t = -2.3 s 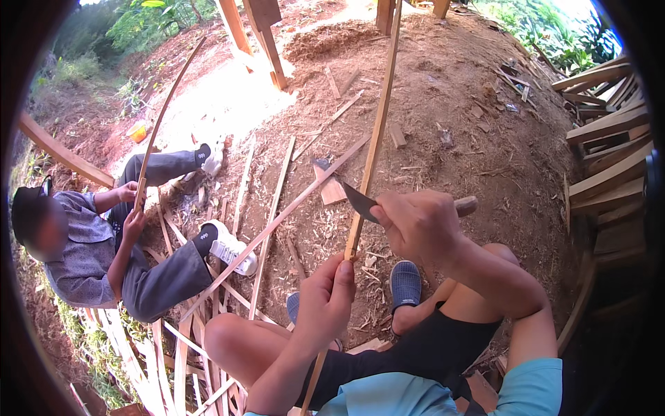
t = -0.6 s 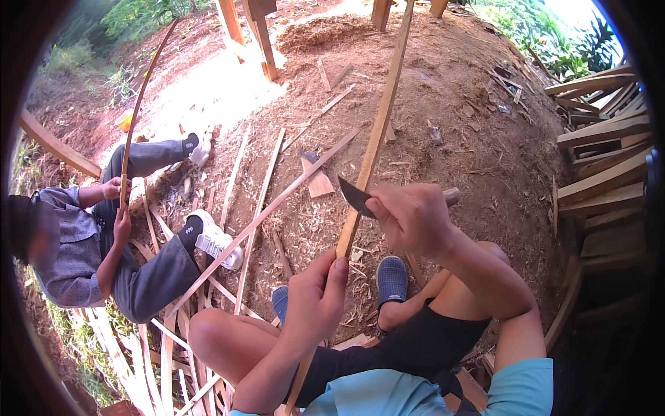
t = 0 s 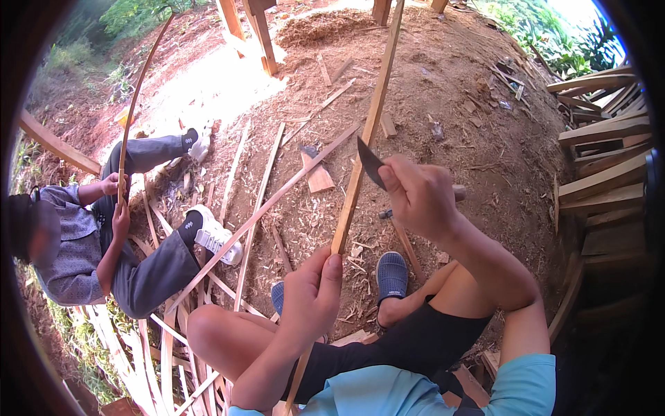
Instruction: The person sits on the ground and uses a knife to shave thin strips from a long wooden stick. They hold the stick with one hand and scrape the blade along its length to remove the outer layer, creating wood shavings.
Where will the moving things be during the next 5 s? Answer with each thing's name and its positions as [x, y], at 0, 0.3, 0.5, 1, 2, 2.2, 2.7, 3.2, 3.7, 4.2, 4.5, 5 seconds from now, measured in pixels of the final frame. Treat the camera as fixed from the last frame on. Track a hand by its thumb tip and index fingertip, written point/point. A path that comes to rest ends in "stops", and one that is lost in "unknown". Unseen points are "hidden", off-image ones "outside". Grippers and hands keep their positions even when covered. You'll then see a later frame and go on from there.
long thin wooden stick: [351, 198] [355, 187] [359, 194] [351, 185] [349, 182] [354, 185] [352, 184] [367, 191] [358, 185] [363, 190] stops
knife with wooden handle: [379, 175] [364, 204] [370, 192] [353, 202] [366, 202] [404, 155] [396, 179] [387, 187] [379, 195] [397, 174] [389, 175] [393, 161]
left hand: [335, 254]/[344, 249] [339, 254]/[345, 257] [340, 254]/[350, 250] [331, 254]/[342, 249] [335, 254]/[338, 254] [342, 257]/[343, 255] [337, 258]/[337, 250] [358, 268]/[359, 244] [353, 263]/[355, 258] [359, 266]/[351, 262] [361, 272]/[364, 270] [359, 270]/[361, 270]
right hand: [379, 174]/[389, 181] [373, 191]/[386, 198] [375, 189]/[390, 197] [360, 199]/[371, 206] [373, 199]/[381, 202] [404, 157]/[407, 165] [392, 188]/[397, 181] [387, 195]/[390, 185] [388, 196]/[397, 193] [396, 183]/[405, 181] [388, 188]/[402, 185] [390, 180]/[405, 179]

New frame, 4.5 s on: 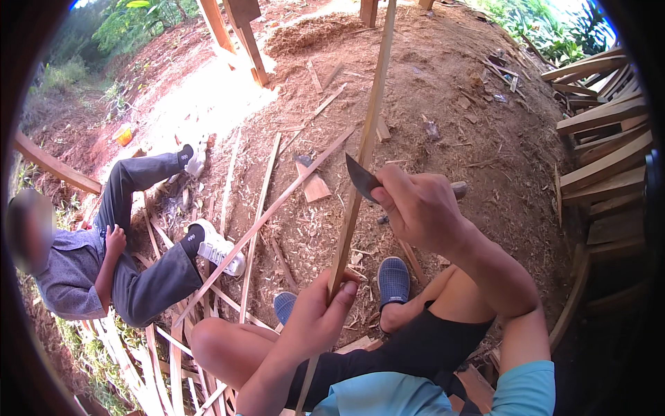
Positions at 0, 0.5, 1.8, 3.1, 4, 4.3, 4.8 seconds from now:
long thin wooden stick: [352, 208] [350, 207] [338, 221] [342, 222] [339, 225] [330, 223] [310, 201]
knife with wooden handle: [372, 188] [376, 173] [353, 196] [344, 238] [333, 256] [373, 187] [388, 190]
left hand: [351, 286]/[355, 283] [349, 284]/[352, 283] [345, 278]/[339, 272] [346, 274]/[346, 267] [343, 271]/[341, 268] [333, 263]/[335, 261] [304, 252]/[307, 250]
right hand: [371, 202]/[386, 197] [374, 193]/[389, 190] [359, 204]/[374, 199] [354, 232]/[370, 231] [347, 252]/[361, 253] [373, 180]/[373, 192] [371, 196]/[366, 183]

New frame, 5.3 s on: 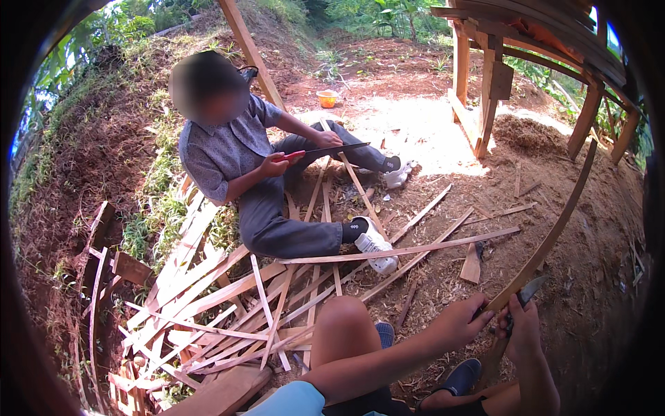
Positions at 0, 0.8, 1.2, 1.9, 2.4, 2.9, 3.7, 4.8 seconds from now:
long thin wooden stick: [519, 279] [516, 267] [522, 259] [508, 257] [504, 257] [513, 263] [515, 266] [527, 274]
knife with wooden handle: [523, 297] [538, 279] [528, 308] [519, 264] [506, 273] [514, 279] [540, 259] [550, 254]
left hand: [491, 315]/[487, 308] [483, 306]/[484, 316] [494, 292]/[498, 303] [484, 282]/[480, 296] [484, 286]/[478, 296] [494, 290]/[483, 307] [497, 294]/[486, 312] [501, 302]/[489, 324]
right hand: [514, 296]/[512, 300] [529, 279]/[527, 270] [519, 318]/[526, 289] [515, 272]/[525, 256] [505, 285]/[513, 274] [516, 288]/[523, 281] [539, 269]/[543, 268] [546, 270]/[550, 266]

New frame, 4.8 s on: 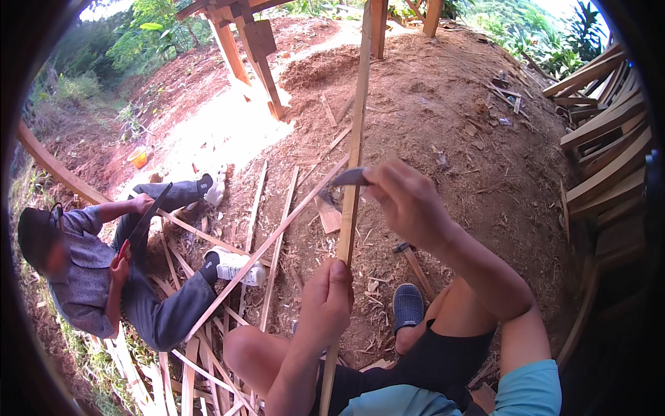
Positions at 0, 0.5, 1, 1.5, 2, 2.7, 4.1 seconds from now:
long thin wooden stick: [349, 213] [326, 205] [326, 226] [338, 228] [356, 223] [363, 211] [375, 214]
knife with wooden handle: [359, 177] [337, 209] [340, 209] [365, 168] [369, 161] [392, 148] [409, 150]
left hand: [338, 263]/[348, 287] [317, 250]/[334, 272] [319, 264]/[337, 286] [330, 277]/[345, 300] [340, 286]/[355, 310] [339, 292]/[356, 314] [351, 292]/[362, 310]
right hand: [367, 195]/[370, 188] [350, 215]/[353, 205] [352, 215]/[356, 209] [371, 178]/[376, 175] [374, 172]/[377, 165] [396, 160]/[401, 154] [413, 161]/[419, 155]

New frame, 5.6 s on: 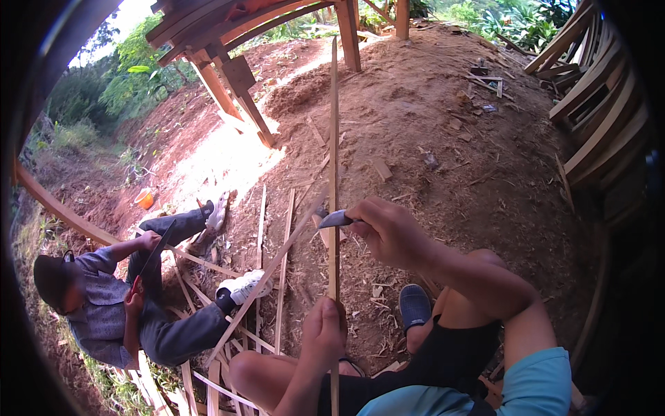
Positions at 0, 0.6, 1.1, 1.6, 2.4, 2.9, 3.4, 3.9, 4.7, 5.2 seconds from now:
long thin wooden stick: [335, 234] [335, 229] [343, 228] [340, 226] [345, 224] [349, 230] [337, 235] [333, 237] [339, 236] [357, 236]
knife with wooden handle: [344, 217] [348, 186] [349, 179] [346, 161] [355, 169] [357, 168] [352, 203] [350, 183] [345, 194] [379, 132]
left hand: [328, 300]/[340, 321] [331, 303]/[344, 324] [337, 308]/[349, 328] [333, 311]/[347, 330] [334, 297]/[351, 315] [336, 300]/[354, 316] [328, 306]/[346, 322] [331, 312]/[348, 328] [331, 308]/[347, 328] [343, 320]/[356, 337]
right hand: [355, 224]/[356, 217] [356, 198]/[361, 191] [360, 188]/[362, 183] [354, 172]/[358, 168] [361, 178]/[366, 172] [364, 175]/[368, 168] [359, 211]/[362, 205] [357, 189]/[361, 186] [353, 204]/[356, 195] [381, 140]/[386, 140]

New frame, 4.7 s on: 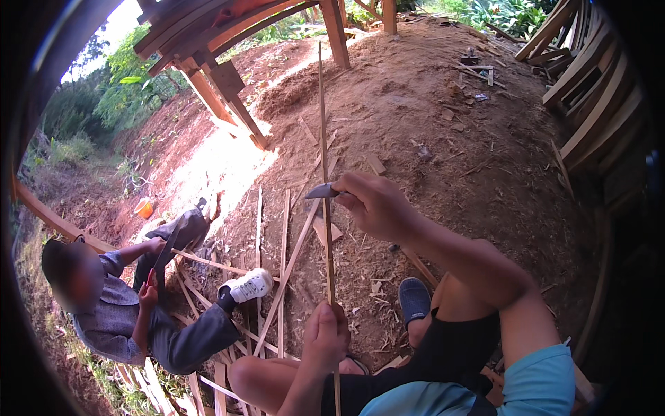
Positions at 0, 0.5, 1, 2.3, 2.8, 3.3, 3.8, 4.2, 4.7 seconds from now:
long thin wooden stick: [328, 231] [347, 230] [318, 229] [306, 245] [313, 251] [298, 250] [299, 257] [312, 265] [316, 264]
knife with wooden handle: [331, 189] [364, 125] [325, 190] [301, 161] [307, 197] [303, 203] [297, 230] [307, 239] [318, 237]
left hand: [324, 303]/[342, 322] [336, 314]/[350, 331] [312, 309]/[336, 322] [294, 322]/[314, 340] [302, 323]/[324, 338] [294, 319]/[317, 334] [292, 321]/[311, 336] [305, 326]/[325, 340] [311, 324]/[330, 337]
right hand: [340, 198]/[342, 190] [367, 133]/[372, 133] [334, 199]/[336, 192] [307, 174]/[310, 171] [318, 208]/[318, 202] [313, 206]/[314, 200] [308, 228]/[311, 222] [319, 246]/[323, 239] [326, 245]/[329, 236]

